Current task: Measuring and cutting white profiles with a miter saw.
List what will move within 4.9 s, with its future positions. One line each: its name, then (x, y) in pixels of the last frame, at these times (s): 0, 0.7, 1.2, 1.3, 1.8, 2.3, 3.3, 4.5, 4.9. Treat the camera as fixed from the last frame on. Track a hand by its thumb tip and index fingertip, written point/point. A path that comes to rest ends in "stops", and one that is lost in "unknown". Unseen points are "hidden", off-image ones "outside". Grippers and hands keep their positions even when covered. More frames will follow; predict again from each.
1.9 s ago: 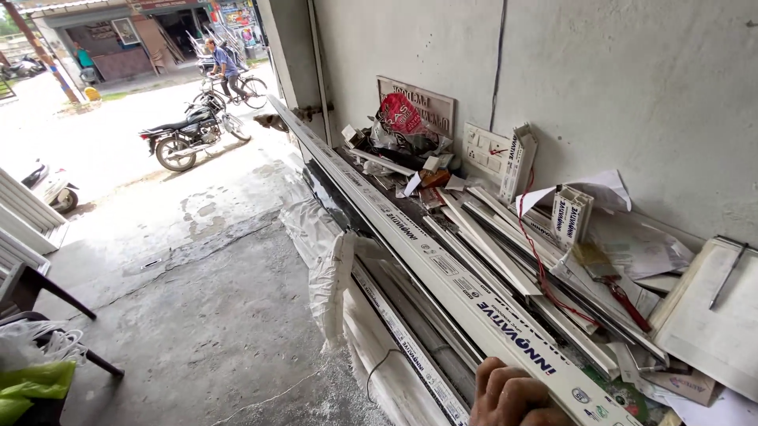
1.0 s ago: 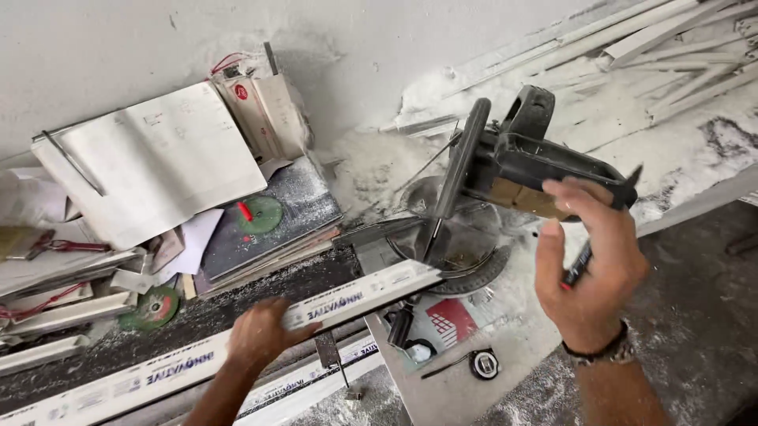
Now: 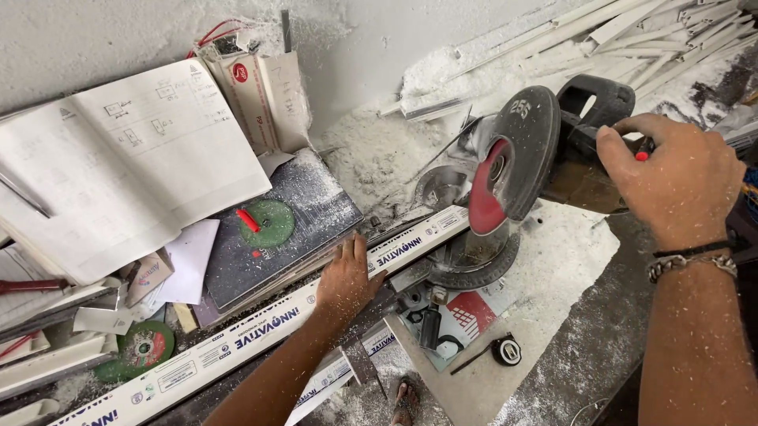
long white PVC profile with blue lettering: (267, 325) (271, 326) (313, 298) (318, 294) (318, 294) (310, 302) (301, 304) (278, 322) (275, 323)
black miter saw with red blade: (551, 160) (572, 141) (560, 121) (560, 120) (542, 165) (536, 173) (532, 187) (522, 203) (519, 203)
black marker pen with red end: (646, 149) (675, 92) (686, 73) (688, 70) (623, 185) (599, 218) (581, 235) (556, 271) (553, 272)
left hand: (385, 274)/(358, 236) (387, 276)/(367, 235) (387, 274)/(371, 239) (389, 273)/(372, 237) (396, 269)/(372, 240) stops
right hand: (606, 133)/(630, 130) (630, 85)/(652, 80) (636, 64)/(634, 63) (629, 76)/(631, 75) (586, 168)/(608, 153) (569, 196)/(588, 180) (555, 218)/(572, 199) (534, 244)/(551, 231) (532, 248)/(549, 238)

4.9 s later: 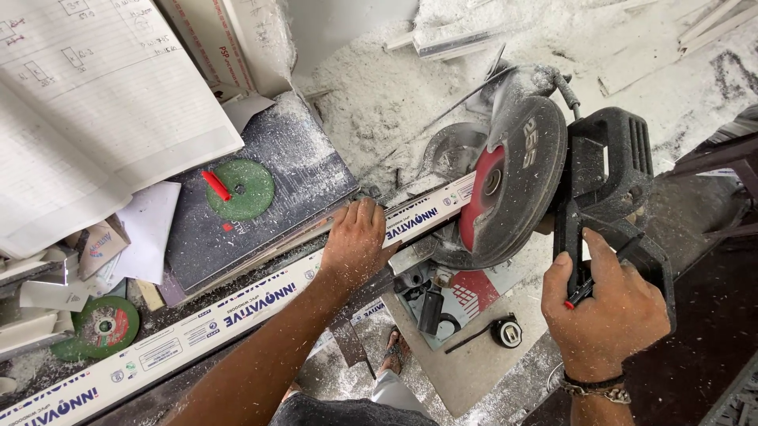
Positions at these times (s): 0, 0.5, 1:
long white PVC profile with blue lettering: (255, 308) (254, 304) (282, 321)
black miter saw with red blade: (557, 189) (553, 189) outside
black marker pen with red end: (590, 284) (581, 283) outside
left hand: (396, 246)/(374, 211) (396, 245)/(373, 210) (395, 269)/(348, 234)
right hand: (566, 251)/(590, 240) (559, 256)/(584, 236) outside

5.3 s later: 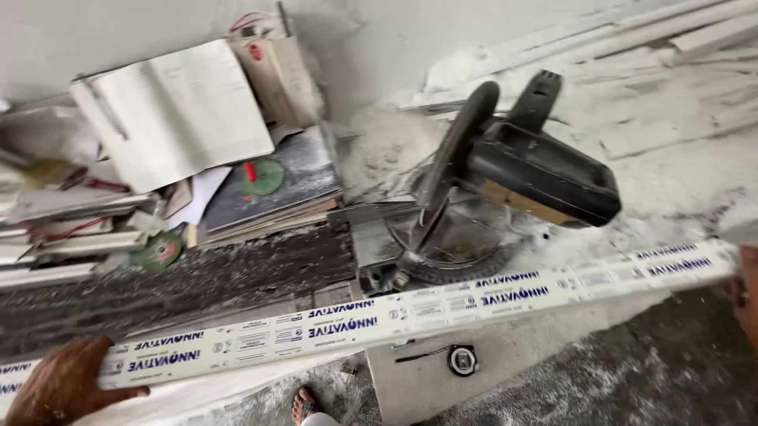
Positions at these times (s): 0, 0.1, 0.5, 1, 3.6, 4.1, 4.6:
long white PVC profile with blue lettering: (367, 322) (372, 300) (364, 260) (525, 230) stops
black marker pen with red end: hidden (755, 268) (477, 341) (406, 379) (638, 238) (641, 236) (649, 272)
black and white tape measure: (462, 360) (462, 360) (462, 363) (401, 379) hidden hidden hidden
left hand: (144, 391)/(106, 357) (187, 367)/(151, 338) (322, 294)/(290, 273) (348, 342)/(352, 305) unknown

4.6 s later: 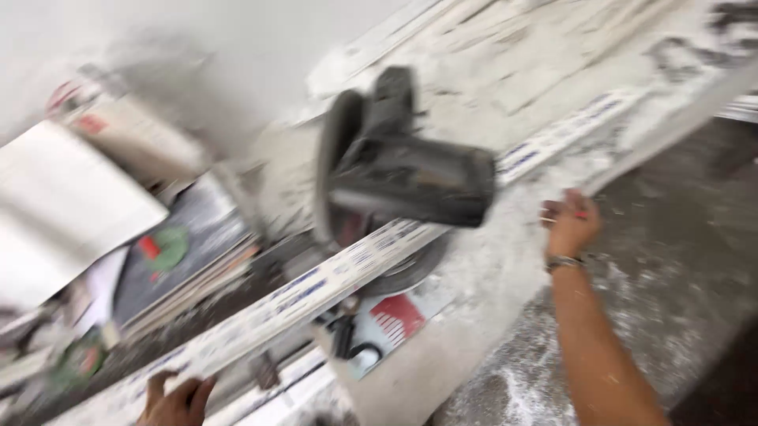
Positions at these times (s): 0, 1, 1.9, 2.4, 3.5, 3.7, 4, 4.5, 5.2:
long white PVC profile with blue lettering: (326, 278) (104, 425) outside outside outside outside outside outside (294, 315)
black marker pen with red end: (574, 213) outside outside outside outside outside outside outside outside
right hand: (575, 194)/(567, 191) outside/(92, 425) outside outside outside outside outside outside (312, 394)/(297, 395)

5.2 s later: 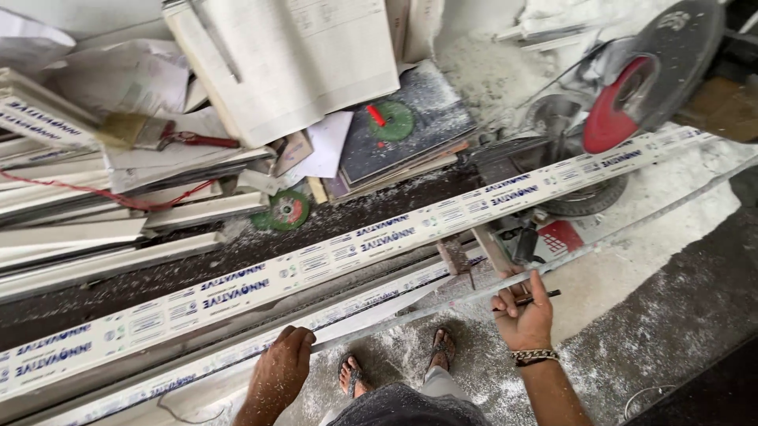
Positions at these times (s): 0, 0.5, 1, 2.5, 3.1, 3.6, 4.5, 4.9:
long white PVC profile with blue lettering: (355, 248) (355, 248) (355, 248) (502, 173) (500, 171) (528, 155) (531, 154) (537, 155)
black marker pen with red end: (531, 298) (570, 297) (536, 314) (628, 148) hidden hidden outside outside
black and white tape measure: (290, 361) (422, 321) (507, 303) (602, 270) stops
left hand: (308, 335)/(309, 342) (450, 294)/(442, 306) (523, 274)/(511, 280) (467, 211)/(429, 186) (500, 192)/(457, 169) (469, 202)/(433, 172) (505, 189)/(458, 173) (492, 196)/(453, 178)
right hand: (537, 272)/(518, 271) (569, 276)/(539, 279) (518, 310)/(504, 312) (611, 140)/(596, 151) (624, 160)/(616, 157) (596, 144)/(581, 152) outside outside

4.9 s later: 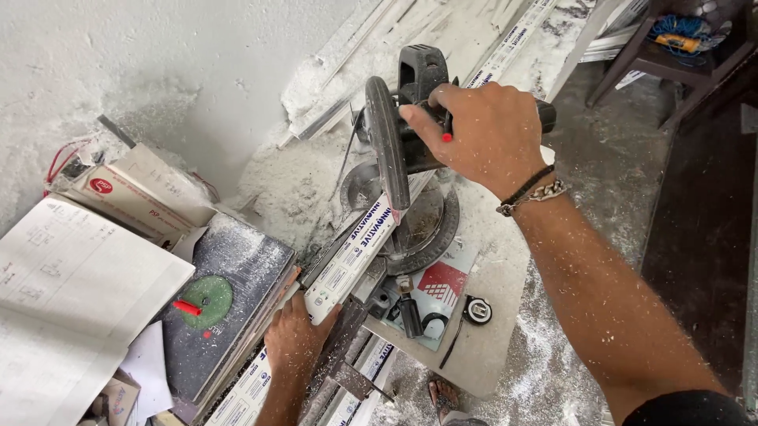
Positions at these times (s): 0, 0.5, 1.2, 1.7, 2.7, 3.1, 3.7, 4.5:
black miter saw with red blade: (420, 136) (422, 142) (420, 153) (419, 153) (416, 164) (415, 166) (416, 177) (425, 189)
black marker pen with red end: (448, 123) (438, 134) (439, 163) (438, 166) (435, 197) (435, 203) (437, 228) (440, 246)
right hand: (411, 111)/(439, 108) (412, 127)/(442, 118) (418, 149)/(444, 151) (420, 153)/(445, 153) (427, 175)/(450, 180) (429, 180)/(448, 185) (432, 202)/(443, 188) (431, 221)/(440, 200)

